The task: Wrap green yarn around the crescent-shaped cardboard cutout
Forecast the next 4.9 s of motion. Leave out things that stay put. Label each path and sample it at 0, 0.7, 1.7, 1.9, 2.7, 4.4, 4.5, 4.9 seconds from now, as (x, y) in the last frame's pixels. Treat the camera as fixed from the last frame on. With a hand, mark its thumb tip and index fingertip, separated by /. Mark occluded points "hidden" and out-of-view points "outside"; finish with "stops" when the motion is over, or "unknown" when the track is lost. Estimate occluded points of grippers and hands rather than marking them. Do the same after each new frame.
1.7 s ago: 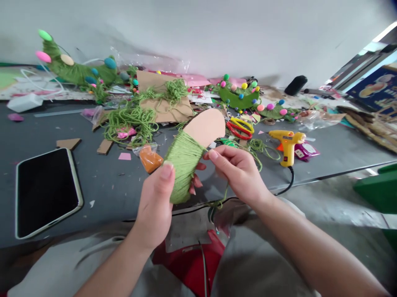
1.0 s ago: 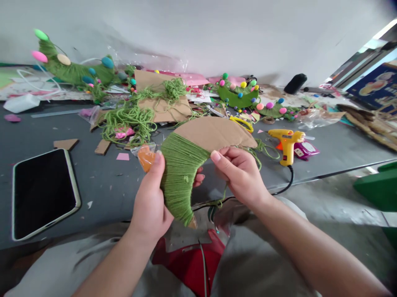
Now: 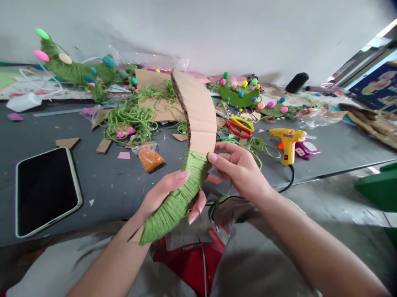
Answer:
yarn-wrapped cardboard crescent: (198, 158) (200, 144) (199, 144) (202, 142) (198, 144) hidden (181, 142) (181, 144)
green yarn strand: (228, 191) (230, 191) (224, 199) (225, 198) (222, 200) stops
left hand: (190, 170)/(214, 181) (183, 157)/(173, 137) (179, 154)/(182, 146) (159, 144)/(161, 146) (182, 167)/(151, 122) unknown
right hand: (211, 155)/(210, 154) (213, 151)/(219, 155) (209, 158)/(214, 160) (210, 157)/(214, 159) (206, 156)/(212, 161) (212, 158)/(206, 168) stops

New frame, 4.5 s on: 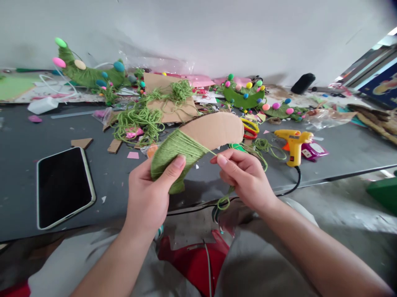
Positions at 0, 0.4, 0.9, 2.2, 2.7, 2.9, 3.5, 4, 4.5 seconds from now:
yarn-wrapped cardboard crescent: (190, 143) (190, 144) (203, 154) (206, 144) (202, 140) (201, 140) (201, 144) (199, 154) (199, 150)
green yarn strand: (226, 196) (228, 196) (230, 197) (232, 191) stops
left hand: (182, 160)/(182, 156) (181, 153)/(183, 153) (191, 161)/(194, 158) (188, 155)/(179, 140) (182, 152)/(184, 146) (179, 150)/(182, 145) (167, 145)/(170, 146) (211, 190)/(195, 143) (187, 176)/(195, 150)
right hand: (221, 157)/(214, 166) (218, 157)/(215, 167) (218, 162)/(219, 174) (216, 150)/(221, 155) (219, 153)/(221, 158) (216, 154)/(219, 161) (219, 151)/(223, 159) (217, 154)/(219, 163) (216, 155)/(217, 164)

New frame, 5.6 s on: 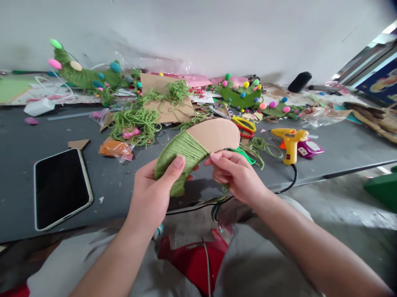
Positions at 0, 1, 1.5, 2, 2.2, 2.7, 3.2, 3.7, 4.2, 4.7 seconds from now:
yarn-wrapped cardboard crescent: (194, 144) (213, 156) (207, 142) (199, 136) (198, 136) (196, 136) (205, 146) (214, 164) (217, 137) (204, 141)
left hand: (184, 159)/(186, 158) (192, 167)/(218, 178) (189, 168)/(213, 174) (182, 154)/(187, 151) (181, 154)/(186, 149) (179, 152)/(184, 148) (185, 161)/(192, 162) (188, 158)/(202, 167) (194, 166)/(187, 172) (188, 159)/(190, 157)
right hand: (213, 155)/(208, 167) (220, 161)/(218, 161) (220, 144)/(227, 154) (216, 151)/(220, 160) (213, 155)/(217, 162) (217, 152)/(220, 161) (216, 160)/(219, 164) (220, 168)/(216, 150) (226, 141)/(238, 163) (220, 150)/(228, 168)

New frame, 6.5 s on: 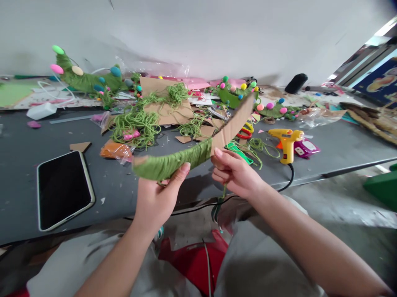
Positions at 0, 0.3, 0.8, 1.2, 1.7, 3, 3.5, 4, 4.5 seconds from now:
yarn-wrapped cardboard crescent: (208, 148) (205, 147) (200, 141) (200, 141) (203, 142) (197, 143) (202, 153) (211, 158) (207, 145)
left hand: (191, 169)/(189, 166) (188, 162)/(185, 157) (181, 157)/(181, 153) (179, 156)/(180, 154) (187, 171)/(161, 133) (176, 158)/(189, 159) (185, 162)/(196, 168) (188, 165)/(208, 170) (189, 161)/(197, 158)
right hand: (214, 150)/(225, 162) (212, 150)/(222, 162) (212, 153)/(219, 160) (211, 155)/(217, 160) (216, 150)/(226, 161) (214, 151)/(211, 162) (215, 159)/(216, 168) (217, 154)/(215, 153) (217, 146)/(220, 154)

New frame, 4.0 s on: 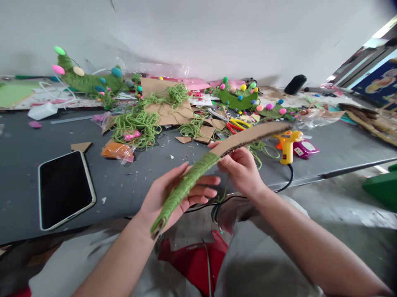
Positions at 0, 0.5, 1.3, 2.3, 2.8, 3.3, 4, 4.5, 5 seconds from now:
yarn-wrapped cardboard crescent: (211, 158) (207, 145) (200, 142) (199, 143) (202, 150) (200, 150) (192, 144) (197, 153) (207, 156)
left hand: (189, 165)/(208, 170) (189, 161)/(197, 158) (171, 152)/(190, 155) (175, 154)/(166, 149) (192, 172)/(187, 151) (188, 166)/(189, 158) (172, 154)/(180, 152) (184, 159)/(185, 150) (194, 166)/(201, 163)
right hand: (217, 154)/(215, 153) (217, 146)/(220, 154) (217, 151)/(219, 157) (216, 156)/(216, 160) (218, 155)/(217, 160) (214, 155)/(212, 162) (212, 155)/(209, 164) (213, 161)/(211, 167) (217, 155)/(214, 163)

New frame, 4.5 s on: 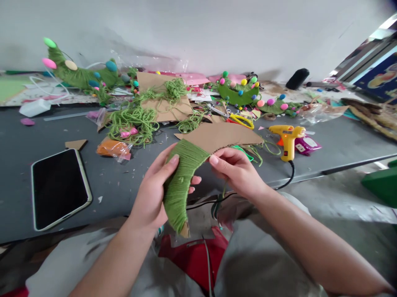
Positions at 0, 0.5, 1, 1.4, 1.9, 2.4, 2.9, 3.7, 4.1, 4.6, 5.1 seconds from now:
yarn-wrapped cardboard crescent: (195, 150) (206, 153) (208, 153) (197, 144) (197, 143) (196, 141) (194, 137) (199, 149) (199, 163) (190, 151) (190, 147)
green yarn strand: (225, 190) (226, 190) (228, 188) (230, 183) (210, 154) (211, 152) (211, 147) (217, 149) (209, 164) (201, 156) (206, 153)
left hand: (181, 156)/(182, 146) (192, 163)/(199, 160) (191, 172)/(197, 149) (167, 155)/(176, 142) (163, 155)/(173, 141) (162, 152)/(172, 137) (164, 149)/(168, 132) (194, 172)/(177, 143) (208, 200)/(196, 151) (186, 168)/(180, 145) (181, 157)/(174, 141)
right hand: (212, 158)/(210, 165) (216, 152)/(213, 160) (217, 146)/(211, 154) (215, 147)/(211, 158) (211, 152)/(213, 167) (213, 153)/(212, 157) (216, 146)/(213, 156) (221, 147)/(220, 157) (214, 160)/(212, 168) (208, 158)/(204, 167) (209, 154)/(209, 162)

